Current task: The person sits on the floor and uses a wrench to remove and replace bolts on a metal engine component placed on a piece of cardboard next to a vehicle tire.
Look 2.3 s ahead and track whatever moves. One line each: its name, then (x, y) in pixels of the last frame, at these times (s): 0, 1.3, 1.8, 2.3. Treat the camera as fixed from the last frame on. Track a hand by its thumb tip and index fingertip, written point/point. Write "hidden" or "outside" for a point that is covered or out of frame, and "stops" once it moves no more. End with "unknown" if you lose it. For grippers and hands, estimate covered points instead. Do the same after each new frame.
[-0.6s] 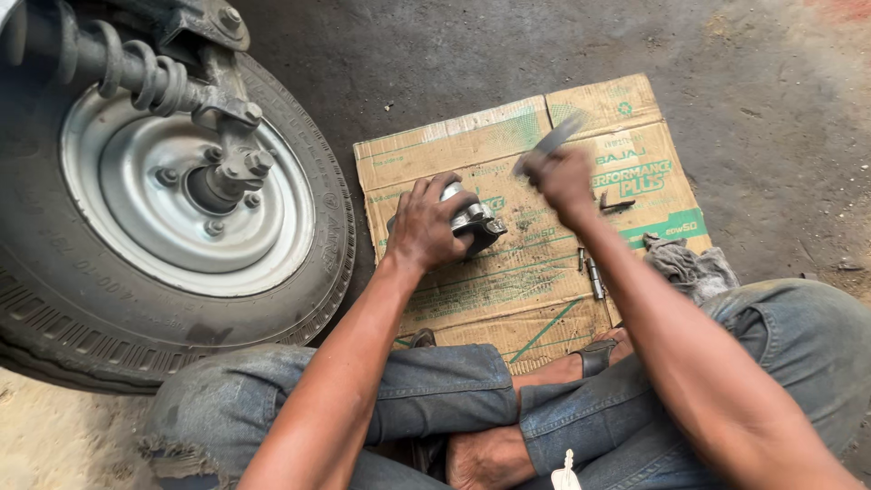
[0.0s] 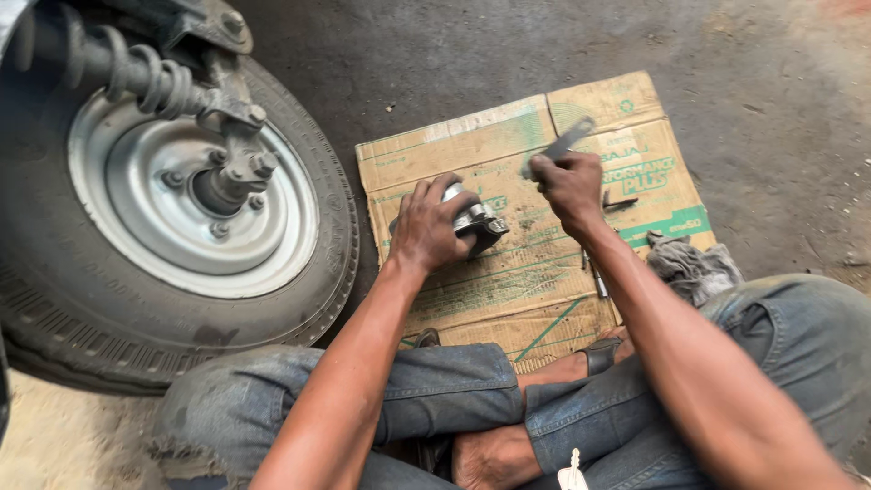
flat dark metal wrench: (558, 147) (529, 145) (501, 188) (544, 131)
right hand: (536, 159)/(531, 173) (511, 167)/(511, 179) (505, 212)/(506, 216) (525, 156)/(525, 167)

